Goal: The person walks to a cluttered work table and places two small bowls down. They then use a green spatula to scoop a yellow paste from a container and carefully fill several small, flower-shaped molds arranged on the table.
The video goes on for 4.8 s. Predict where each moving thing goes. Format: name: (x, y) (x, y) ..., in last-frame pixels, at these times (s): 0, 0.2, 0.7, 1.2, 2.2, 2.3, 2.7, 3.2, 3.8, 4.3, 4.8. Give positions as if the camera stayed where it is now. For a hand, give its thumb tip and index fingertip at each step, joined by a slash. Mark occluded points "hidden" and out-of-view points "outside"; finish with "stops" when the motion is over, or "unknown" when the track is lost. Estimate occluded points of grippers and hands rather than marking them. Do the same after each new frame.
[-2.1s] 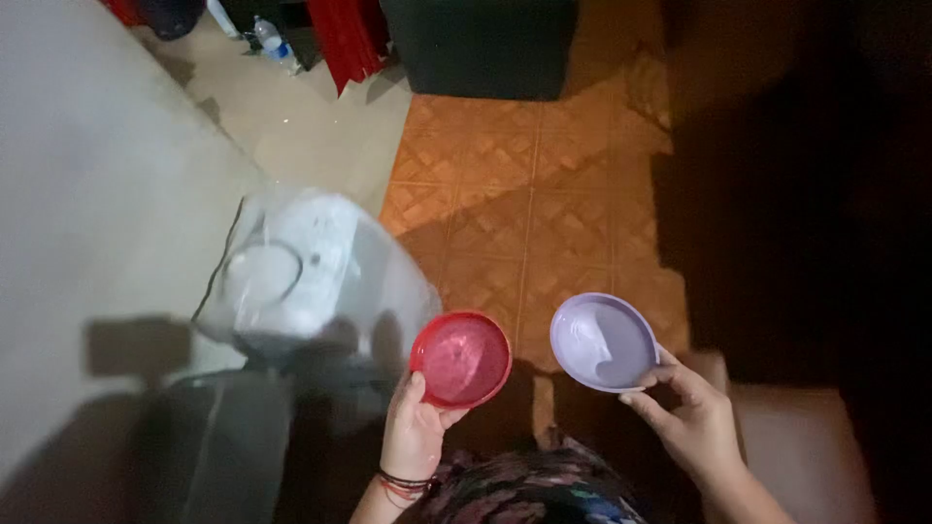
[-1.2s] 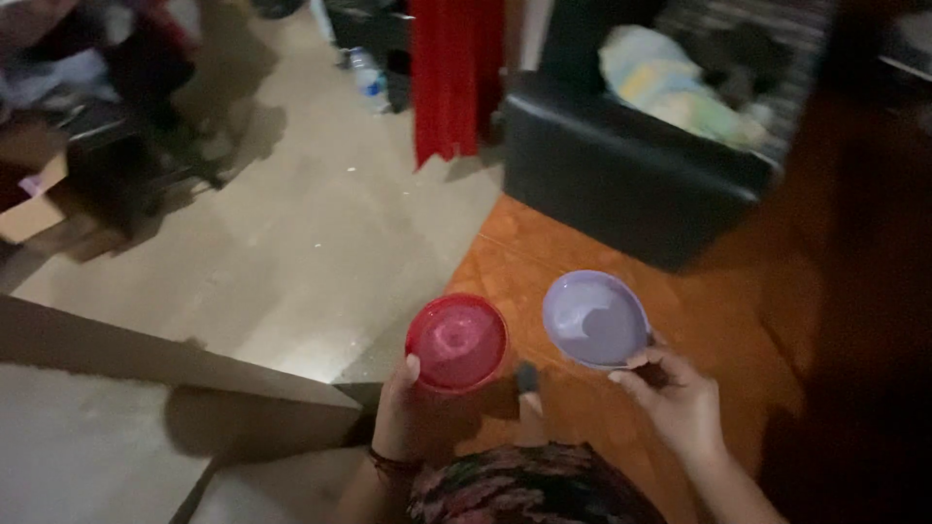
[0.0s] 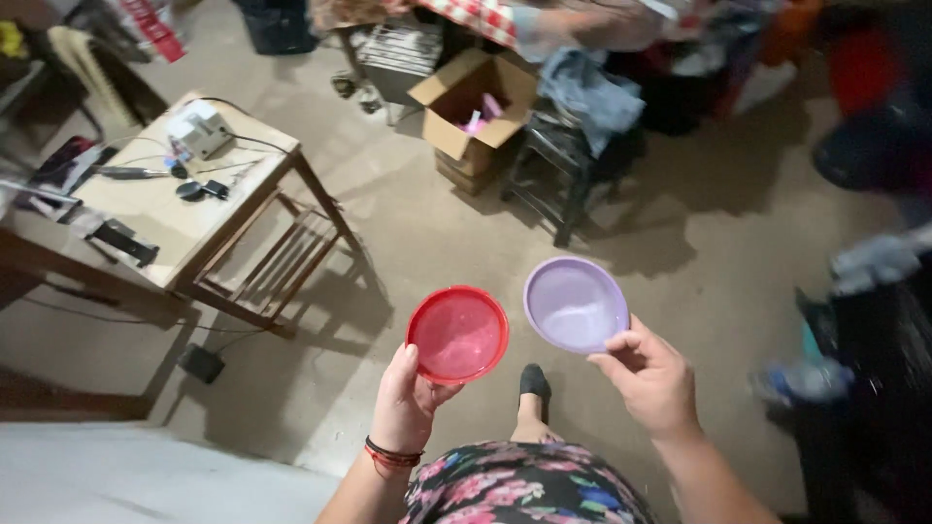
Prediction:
red plastic bowl: (457, 335) (430, 235) (326, 73) outside outside outside outside outside outside outside outside
lavender plastic bowl: (577, 306) (514, 178) (372, 16) outside outside outside outside outside outside outside outside
left hand: (416, 347)/(434, 328) (395, 248)/(408, 237) (303, 86)/(313, 93) outside outside outside outside outside outside outside outside
right hand: (595, 359)/(609, 354) (543, 226)/(551, 216) (402, 51)/(407, 40) outside outside outside outside outside outside outside outside

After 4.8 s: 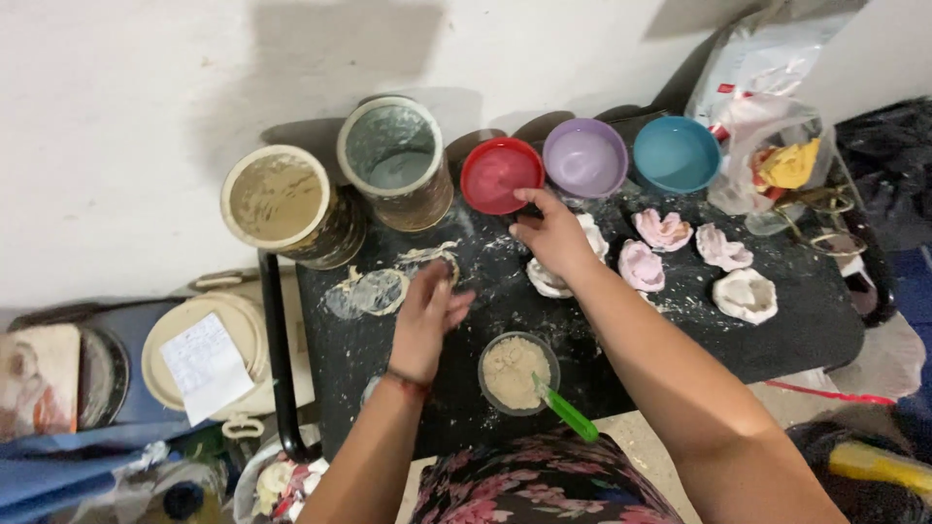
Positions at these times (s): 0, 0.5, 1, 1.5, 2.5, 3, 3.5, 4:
red plastic bowl: (502, 176) (506, 177) (573, 287) (593, 326) (598, 328) (596, 327) (555, 262) (499, 184)
clear cup of yellowish mixture: (518, 373) (517, 369) (520, 350) stops
left hand: (441, 281)/(441, 265) (493, 389)/(480, 357) (480, 349)/(478, 321) (462, 406)/(462, 373) (461, 424)/(465, 390) (453, 423)/(456, 389) (440, 438)/(438, 400) (370, 468)/(375, 430)
right hand: (512, 228)/(516, 191) (512, 226)/(521, 213) (598, 336)/(611, 313) (607, 375)/(625, 358) (612, 374)/(630, 361) (608, 375)/(626, 361) (566, 309)/(584, 301) (493, 221)/(509, 218)

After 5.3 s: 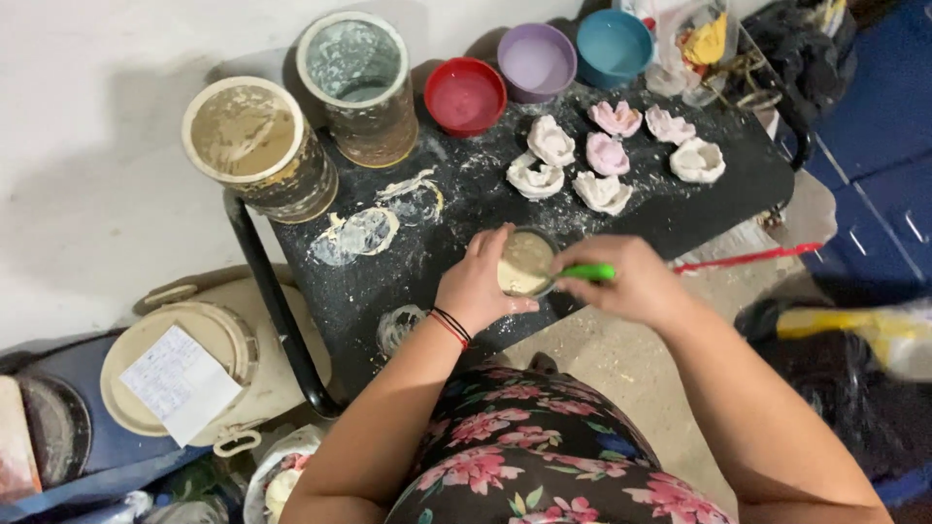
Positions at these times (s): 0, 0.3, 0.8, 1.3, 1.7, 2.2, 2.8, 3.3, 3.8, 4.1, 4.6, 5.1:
red plastic bowl: (465, 96) (465, 96) (465, 96) (465, 96) (465, 96) (465, 96) (465, 96) (465, 96) (465, 96) (465, 96) (464, 101) (528, 141)
green spatula: (578, 272) (548, 259) (544, 248) (541, 240) (542, 256) (538, 255) (538, 240) (540, 237) (539, 237) (560, 265) (558, 281) (558, 281)
left hand: (537, 308)/(509, 227) (539, 304)/(505, 229) (544, 302)/(503, 237) (538, 289)/(506, 241) (546, 301)/(506, 233) (546, 298)/(506, 233) (543, 296)/(507, 239) (541, 297)/(506, 238) (541, 300)/(503, 237) (543, 298)/(509, 223) (492, 353)/(456, 297) (502, 370)/(480, 326)
right hand: (560, 285)/(553, 277) (537, 270)/(525, 265) (530, 261)/(520, 257) (530, 257)/(519, 250) (529, 279)/(515, 269) (524, 275)/(512, 268) (524, 251)/(511, 248) (526, 250)/(513, 245) (524, 251)/(513, 247) (576, 247)/(528, 245) (473, 138)/(477, 118) (545, 188)/(558, 172)

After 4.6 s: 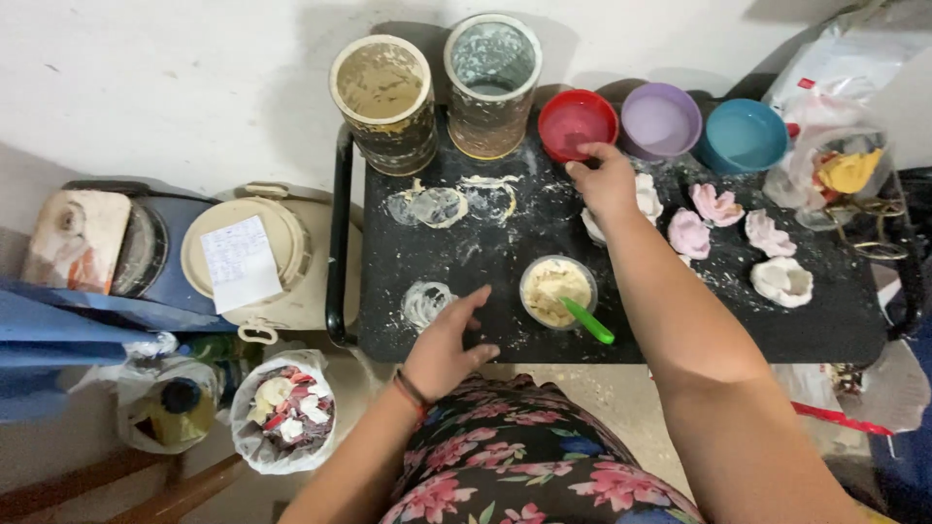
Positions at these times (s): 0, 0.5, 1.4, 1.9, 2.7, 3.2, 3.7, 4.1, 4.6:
red plastic bowl: (577, 125) (615, 180) (639, 273) (636, 270) (577, 126) stops
green spatula: (584, 317) (584, 317) (584, 317) (584, 317) (584, 317) (584, 317) (602, 301) (585, 300) (582, 302)
left hand: (494, 353)/(486, 289) (496, 372)/(495, 325) (516, 381)/(522, 341) (516, 385)/(522, 345) (460, 378)/(460, 340) (517, 338)/(514, 287) (568, 335)/(556, 254) stops
right hand: (570, 162)/(583, 146) (612, 230)/(632, 221) (636, 312)/(660, 303) (646, 310)/(665, 306) (568, 153)/(589, 157) (621, 277)/(611, 239) (579, 301)/(575, 288) (560, 307)/(554, 302) (560, 311)/(548, 300)

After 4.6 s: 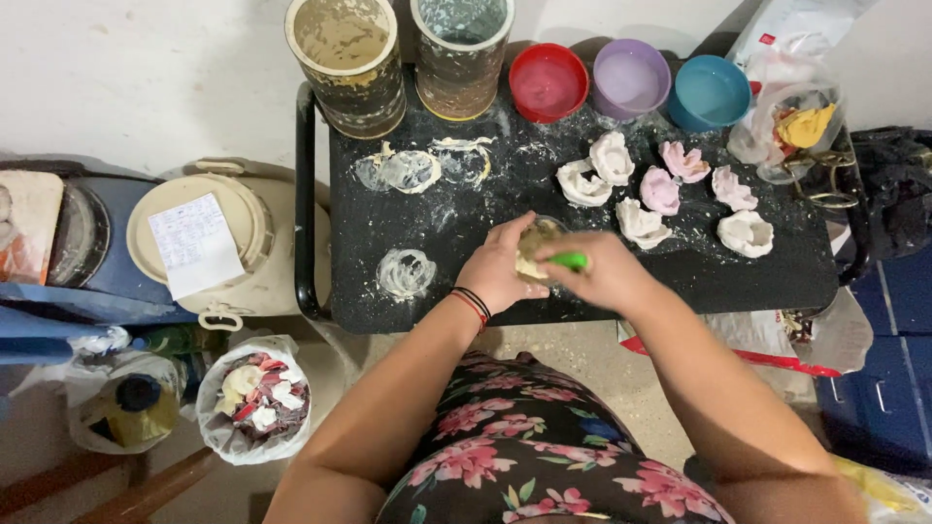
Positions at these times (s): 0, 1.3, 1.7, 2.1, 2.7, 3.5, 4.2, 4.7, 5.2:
clear cup of yellowish mixture: (542, 250) (534, 269) (536, 251) (523, 227) (525, 235) (550, 245) (568, 254) (575, 252) (575, 250)
green spatula: (562, 259) hidden (524, 202) (544, 228) hidden hidden hidden hidden hidden
left hand: (552, 292)/(535, 217) (487, 220)/(533, 218) (514, 213)/(538, 208) (494, 193)/(517, 180) (499, 200)/(527, 186) (519, 208)/(550, 199) (542, 216)/(573, 209) (561, 213)/(590, 207) (559, 214)/(586, 207)
right hand: (541, 270)/(528, 259) (526, 234)/(530, 234) (562, 187)/(563, 189) (555, 236)/(581, 242) (547, 240)/(551, 255) (577, 236)/(582, 247) (619, 234)/(624, 248) (605, 254)/(604, 272) (608, 265)/(603, 279)

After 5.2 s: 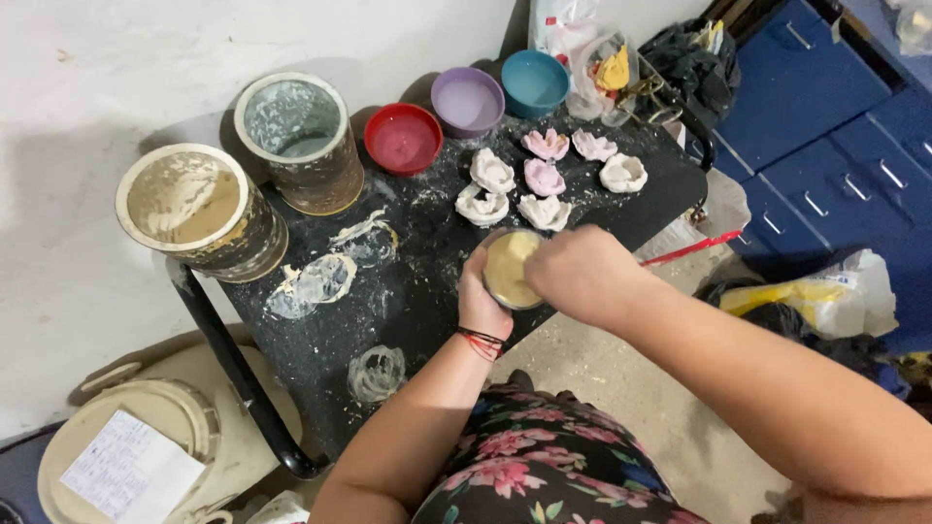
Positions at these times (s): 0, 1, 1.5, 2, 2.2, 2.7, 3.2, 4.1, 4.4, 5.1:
clear cup of yellowish mixture: (515, 268) (526, 263) (535, 268) (540, 273) (532, 264) (535, 266) (538, 268) (584, 265) (589, 258) (619, 262)
green spatula: hidden hidden hidden hidden hidden hidden hidden (621, 261) (701, 254) (678, 241)
left hand: (485, 247)/(502, 227) (493, 238)/(516, 220) (502, 241)/(523, 226) (511, 244)/(530, 232) (505, 238)/(524, 223) (504, 239)/(524, 225) (507, 240)/(529, 225) (542, 236)/(565, 224) (551, 240)/(562, 227) (586, 248)/(588, 229)
right hand: (551, 269)/(555, 284) (566, 249)/(574, 258) (568, 239)/(573, 244) (558, 256)/(570, 265) (558, 268)/(571, 280) (572, 237)/(580, 248) (574, 255)/(587, 257) (643, 267)/(634, 262) (735, 255)/(724, 254) (709, 245)/(699, 263)

